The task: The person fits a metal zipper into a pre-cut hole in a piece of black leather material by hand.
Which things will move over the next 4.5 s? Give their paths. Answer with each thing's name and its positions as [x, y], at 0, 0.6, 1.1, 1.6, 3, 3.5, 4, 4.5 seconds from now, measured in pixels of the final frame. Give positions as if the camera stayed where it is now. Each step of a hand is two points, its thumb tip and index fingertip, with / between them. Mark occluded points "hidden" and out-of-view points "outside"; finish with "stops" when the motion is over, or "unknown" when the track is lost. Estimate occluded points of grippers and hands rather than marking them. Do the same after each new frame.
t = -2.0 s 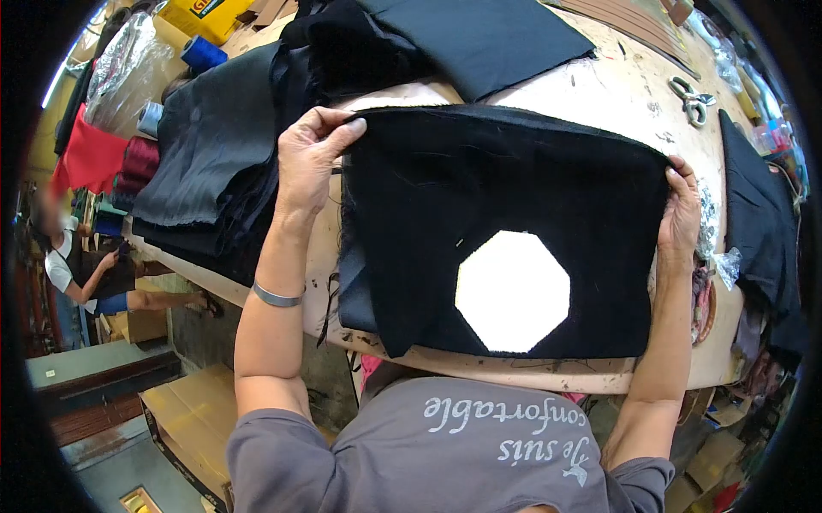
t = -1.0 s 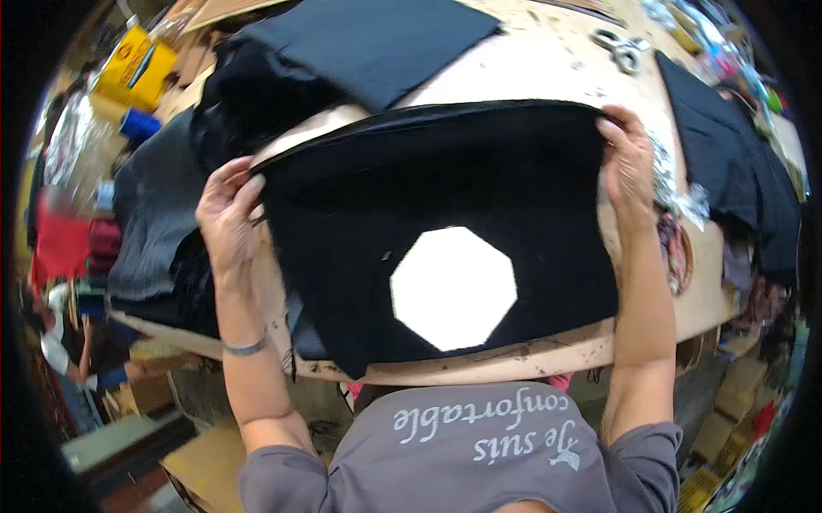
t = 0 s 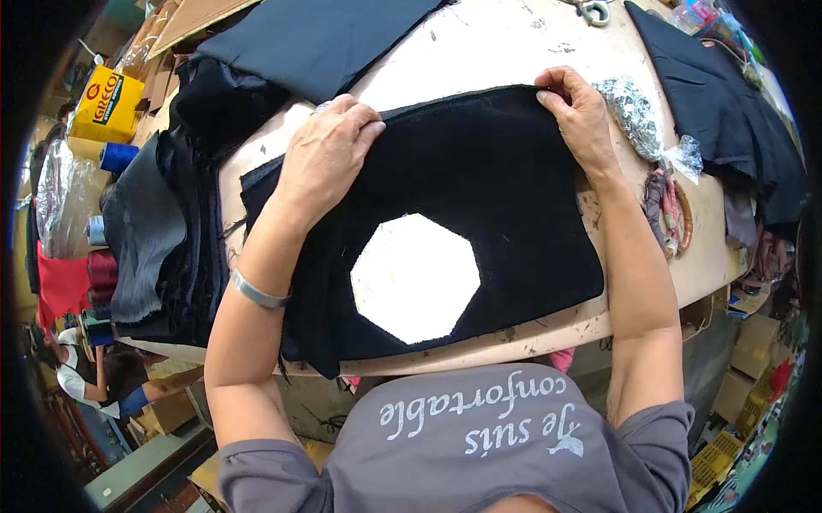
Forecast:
black fabric piece with white octagon patch: [430, 218] [434, 213] [429, 208] [431, 209] [459, 209] [463, 204] stops
left hand: [370, 130]/[363, 128] [377, 131]/[369, 123] [365, 106]/[363, 100] [352, 127]/[371, 110] [491, 70]/[483, 72] [492, 62]/[484, 60] [512, 109]/[506, 80] [468, 76]/[465, 69]
right hand: [541, 92]/[537, 82] [545, 82]/[543, 74] [544, 84]/[540, 74] [541, 87]/[537, 79] [525, 107]/[518, 87] [523, 119]/[526, 77] [510, 121]/[514, 93] [527, 103]/[529, 96]

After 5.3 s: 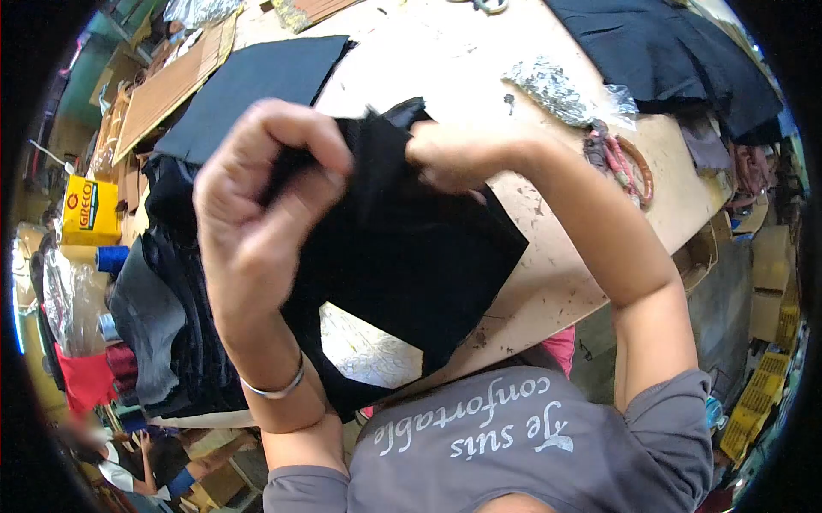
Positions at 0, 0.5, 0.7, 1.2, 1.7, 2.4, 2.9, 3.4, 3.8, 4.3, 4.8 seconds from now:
black fabric piece with white octagon patch: [385, 250] [337, 255] [281, 392] [321, 262] [363, 236] [394, 214] [391, 217] [385, 216] [390, 219] [392, 223] [392, 226]
metal zipper slider with pull tab: [509, 103] [509, 103] [509, 103] hidden hidden [473, 107] [437, 124] [434, 129] [445, 122] stops
left hand: [333, 170]/[337, 159] [222, 342]/[203, 328] [98, 399]/[86, 371] [168, 299]/[159, 276] [267, 148]/[276, 128] [413, 122]/[454, 92] [398, 139]/[409, 126] [407, 137]/[409, 131] [418, 135]/[418, 134] [422, 145]/[421, 147] [422, 148]/[419, 144]
right hand: [423, 182]/[425, 174] [354, 203]/[350, 187] [335, 342]/[341, 329] [260, 90]/[234, 107] [374, 97]/[379, 103] [491, 92]/[472, 93] [447, 113]/[423, 112] [445, 128]/[427, 118] [444, 132]/[433, 114] [443, 130]/[437, 98] [441, 134]/[436, 102]

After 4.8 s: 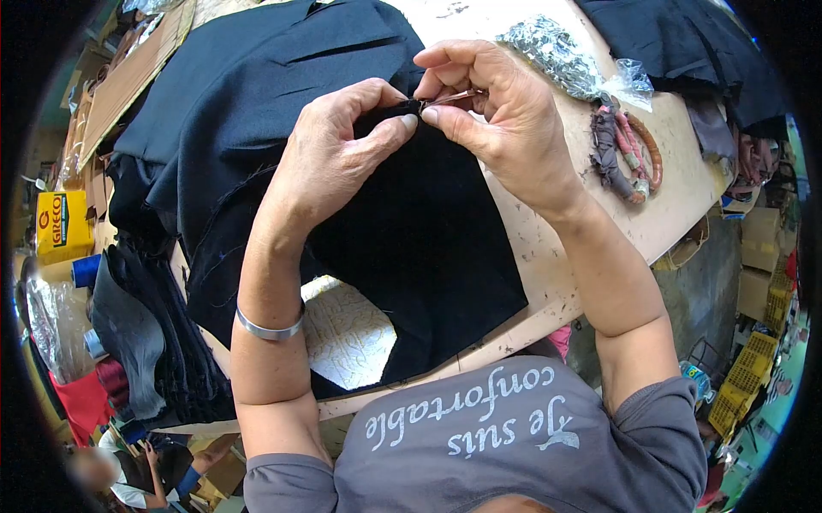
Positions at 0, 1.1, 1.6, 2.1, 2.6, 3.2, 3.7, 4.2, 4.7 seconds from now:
black fabric piece with white octagon patch: [372, 224] [362, 218] [329, 255] [326, 247] [331, 247] stops
metal zipper slider with pull tab: [439, 100] [335, 51] [347, 109] [310, 140] [332, 154] [339, 177] [342, 186] [350, 181] [354, 181]
left hand: [406, 127]/[402, 120] [306, 79]/[299, 30] [311, 133]/[304, 88] [290, 162]/[276, 129] [306, 170]/[299, 138] [324, 180]/[313, 146] [327, 182]/[324, 150] [336, 180]/[318, 136] [339, 185]/[328, 138]
right hand: [431, 109]/[425, 68] [441, 104]/[441, 96] [385, 74]/[363, 71] [368, 145]/[357, 136] [360, 144]/[351, 151] [356, 168]/[348, 158] [356, 179]/[349, 179] [360, 164]/[346, 171] [365, 161]/[349, 172]

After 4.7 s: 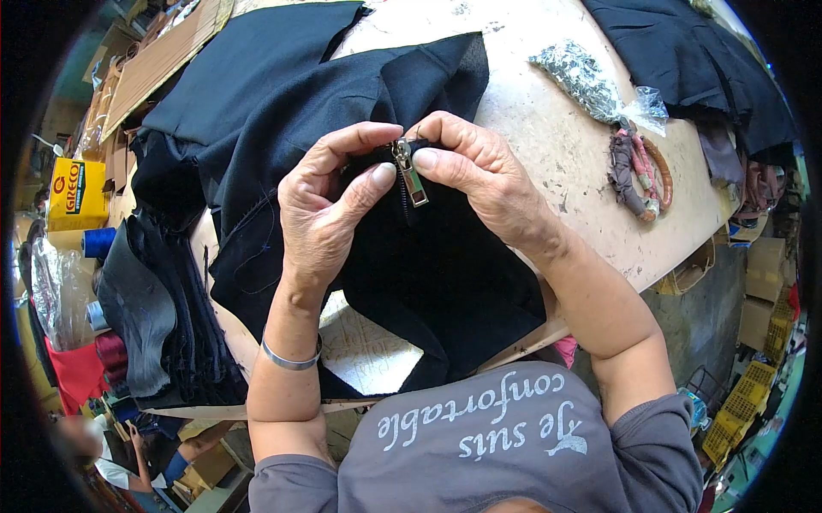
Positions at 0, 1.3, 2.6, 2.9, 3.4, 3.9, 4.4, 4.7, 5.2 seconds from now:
left hand: [394, 174]/[387, 131] [395, 174]/[391, 133] [391, 171]/[392, 137] [391, 172]/[388, 135] [392, 171]/[391, 136] [390, 169]/[392, 143] [389, 163]/[394, 147] stops

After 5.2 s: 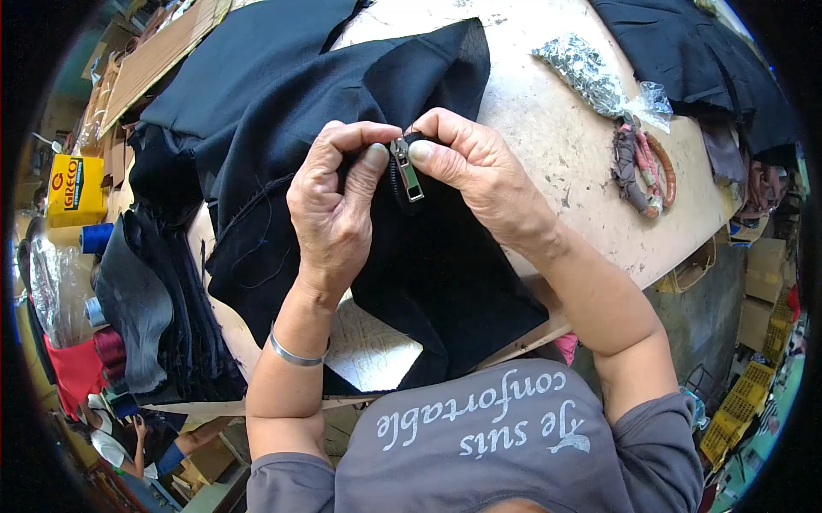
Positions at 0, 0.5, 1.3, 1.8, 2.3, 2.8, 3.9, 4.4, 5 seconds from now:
left hand: [387, 147]/[395, 139] [393, 161]/[389, 138] [395, 159]/[396, 143] [398, 160]/[396, 140] [394, 162]/[395, 125] [391, 160]/[398, 131] [391, 148]/[394, 143] [389, 179]/[389, 136] [403, 173]/[394, 145]
right hand: [414, 145]/[402, 158] [415, 151]/[407, 160] [415, 161]/[412, 157] [414, 157]/[415, 155] [420, 149]/[411, 156] [417, 151]/[404, 158] [411, 149]/[403, 160] [420, 179]/[406, 162] [421, 181]/[419, 164]

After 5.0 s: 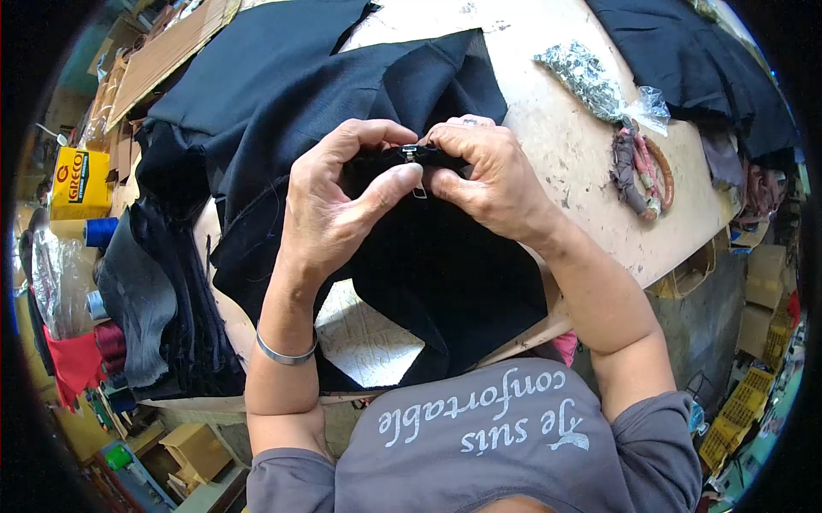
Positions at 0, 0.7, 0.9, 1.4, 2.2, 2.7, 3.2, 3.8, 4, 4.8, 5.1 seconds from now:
metal zipper slider with pull tab: [412, 160] [414, 177] [411, 184] [416, 185] [418, 172] [409, 170] [421, 169] stops
left hand: [410, 170]/[402, 144] [417, 162]/[403, 156] [415, 162]/[402, 154] [414, 164]/[402, 150] [406, 148]/[406, 139] [393, 142]/[400, 130] [401, 152]/[394, 142] [406, 162]/[388, 127] [412, 167]/[390, 123] [411, 173]/[396, 128] [409, 165]/[395, 126]
right hand: [426, 179]/[424, 163] [423, 171]/[415, 179] [424, 169]/[418, 175] [426, 171]/[419, 177] [422, 175]/[416, 176] [425, 171]/[417, 164] [434, 158]/[420, 146] [415, 161]/[414, 147] [418, 160]/[413, 144] [414, 158]/[409, 156] [417, 157]/[407, 151]

